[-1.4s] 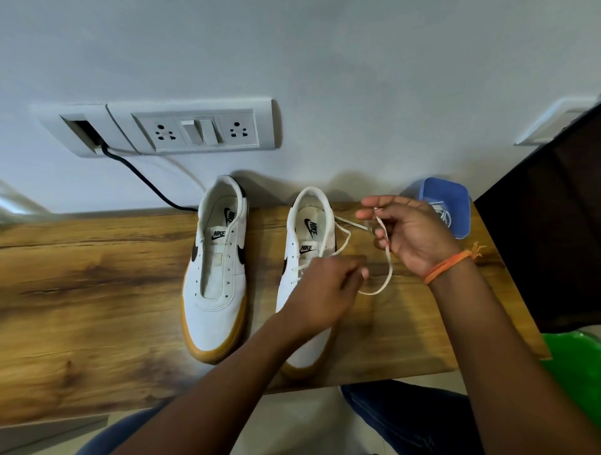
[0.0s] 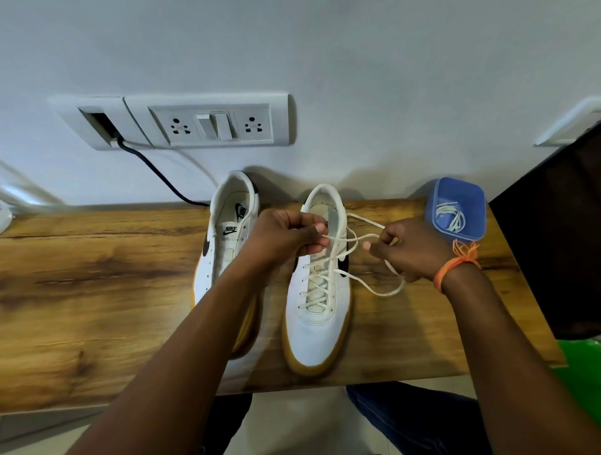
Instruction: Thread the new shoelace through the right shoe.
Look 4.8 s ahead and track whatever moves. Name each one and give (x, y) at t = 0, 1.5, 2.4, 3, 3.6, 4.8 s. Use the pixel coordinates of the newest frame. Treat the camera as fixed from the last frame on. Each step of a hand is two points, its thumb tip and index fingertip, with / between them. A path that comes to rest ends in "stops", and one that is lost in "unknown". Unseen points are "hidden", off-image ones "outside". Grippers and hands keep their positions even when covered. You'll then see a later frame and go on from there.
white shoelace: (336, 263) (318, 274) (311, 279) (315, 276) stops
left hand: (318, 231)/(322, 228) (299, 244)/(291, 252) (300, 265)/(296, 263) (274, 239)/(277, 247) (304, 243)/(287, 269) (303, 244)/(296, 254)
right hand: (360, 243)/(379, 254) (327, 239)/(326, 239) (312, 252)/(313, 255) (320, 246)/(314, 250) (352, 235)/(328, 226) (346, 240)/(326, 237)

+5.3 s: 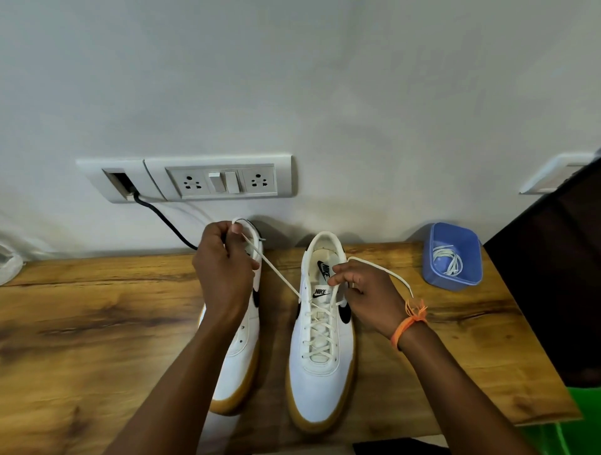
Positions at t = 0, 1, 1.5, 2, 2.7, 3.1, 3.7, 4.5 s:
white shoelace: (318, 319) (323, 322) (360, 284) (328, 316) (321, 320) (320, 321) stops
left hand: (230, 223)/(242, 233) (290, 270)/(293, 274) (352, 292)/(357, 299) (334, 266)/(340, 266) (326, 270)/(334, 280) (303, 272)/(300, 279) (312, 298)/(303, 303) (303, 292)/(301, 293)
right hand: (349, 287)/(329, 282) (358, 281)/(356, 270) (388, 246)/(382, 226) (370, 299)/(368, 307) (323, 269)/(320, 247) (335, 264)/(328, 260) (311, 291)/(311, 291) (309, 292)/(310, 243)

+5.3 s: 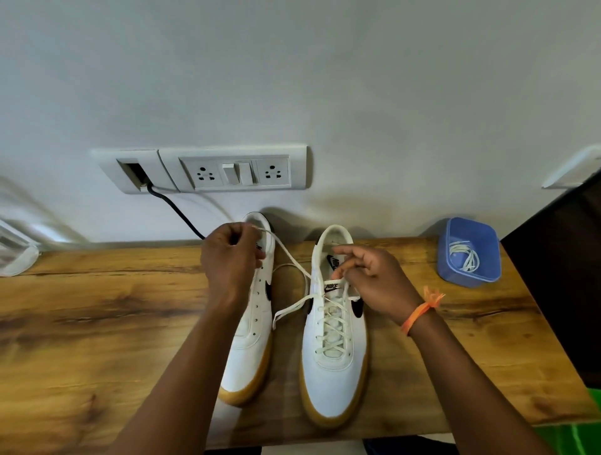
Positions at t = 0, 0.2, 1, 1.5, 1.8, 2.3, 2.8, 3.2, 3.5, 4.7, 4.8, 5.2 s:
white Nike sneaker with gum sole: (333, 329) (333, 329) (332, 330) (333, 328) (332, 329) (330, 328) (344, 339) (350, 340) stops
white shoelace: (328, 310) (330, 311) (331, 311) (332, 311) (331, 312) (330, 313) (340, 321) (342, 322) (343, 323) (346, 320) stops
left hand: (253, 230)/(259, 236) (299, 251)/(292, 273) (316, 272)/(309, 284) (315, 258)/(292, 284) (311, 272)/(310, 278) (323, 269)/(304, 289) (310, 242)/(319, 252) (311, 285)/(314, 295) (316, 301)/(314, 325) (319, 247)/(326, 232) (327, 261)/(337, 241) (341, 270)/(347, 260)
right hand: (343, 268)/(328, 253) (365, 254)/(343, 248) (357, 271)/(333, 260) (360, 269)/(334, 260) (360, 273)/(334, 262) (326, 274)/(348, 300) (341, 297)/(356, 306) (337, 298)/(349, 301) (334, 294)/(348, 298) (341, 294)/(332, 292) (335, 295)/(331, 294) (334, 292)/(336, 292)

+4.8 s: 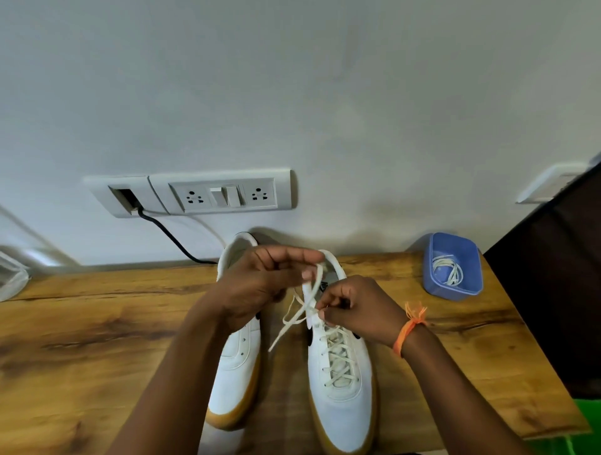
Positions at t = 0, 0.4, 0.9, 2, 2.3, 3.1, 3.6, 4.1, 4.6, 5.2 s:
left hand: (309, 279)/(320, 260) (325, 288)/(331, 277) (302, 292)/(306, 320) (336, 296)/(336, 292) (334, 295)/(337, 293) (326, 296)/(328, 296) (333, 303)/(336, 305) (340, 304)/(335, 305) (321, 306)/(333, 306) (319, 305)/(329, 308)
right hand: (322, 312)/(317, 312) (320, 310)/(322, 310) (333, 297)/(323, 311) (335, 296)/(341, 294) (343, 293)/(342, 293) (351, 306)/(356, 308) (354, 315)/(346, 311) (369, 305)/(369, 312) (352, 311)/(349, 301) (355, 308)/(352, 296)

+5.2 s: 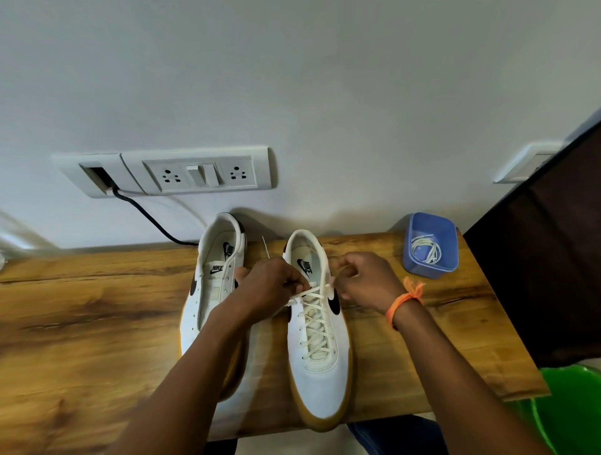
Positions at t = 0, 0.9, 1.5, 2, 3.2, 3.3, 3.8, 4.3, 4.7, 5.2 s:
white shoelace: (315, 316) (317, 309) (311, 307) (307, 307) (315, 311) (315, 312) (313, 314) (317, 320) (312, 312) (315, 323)
left hand: (298, 283)/(308, 286) (299, 273)/(288, 301) (283, 236)/(293, 230) (303, 227)/(316, 234) (290, 266)/(292, 266) (291, 265)/(294, 269) (282, 277)/(287, 276) (300, 271)/(305, 273) (294, 268)/(301, 267) (295, 292)/(300, 286)
right hand: (333, 285)/(331, 274) (338, 237)/(341, 219) (334, 224)/(323, 204) (318, 230)/(295, 216) (308, 254)/(306, 256) (305, 257)/(296, 258) (303, 302)/(303, 287) (306, 263)/(308, 252) (309, 260)/(308, 260) (301, 278)/(300, 282)

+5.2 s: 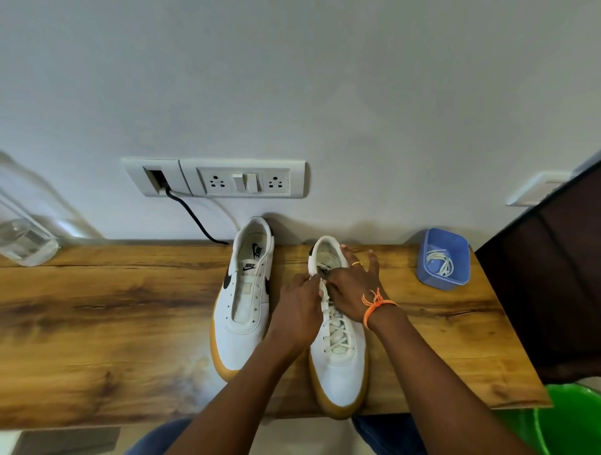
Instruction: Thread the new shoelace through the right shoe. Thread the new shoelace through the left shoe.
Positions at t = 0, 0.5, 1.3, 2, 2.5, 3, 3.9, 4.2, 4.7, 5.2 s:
white Nike sneaker with gum sole: (337, 330) (337, 328) (364, 294) (356, 300) stops
white Nike sneaker with gum sole: (242, 299) (242, 299) (242, 299) (249, 298) (288, 322) (295, 317) (296, 311) (292, 318) stops
white shoelace: (336, 321) (363, 287) stops
white shoelace: (439, 264) (439, 264) (439, 264) (439, 264) (439, 264) (431, 258) (439, 234) (342, 275) (309, 274) (286, 283)
left hand: (321, 291)/(325, 286) (324, 284)/(321, 267) (344, 300)/(355, 278) (254, 311)/(234, 298) (287, 350)/(266, 317) (291, 345)/(278, 301) (297, 329)/(279, 292) (330, 274)/(308, 238) (292, 269)/(298, 270) (278, 250)/(273, 261)
right hand: (325, 280)/(323, 284) (350, 268)/(347, 268) (369, 277)/(364, 269) (261, 322)/(269, 288) (307, 343)/(307, 311) (438, 256)/(435, 256) (434, 237)/(439, 237) (344, 281)/(343, 268) (324, 262)/(324, 267) (342, 307)/(345, 317)

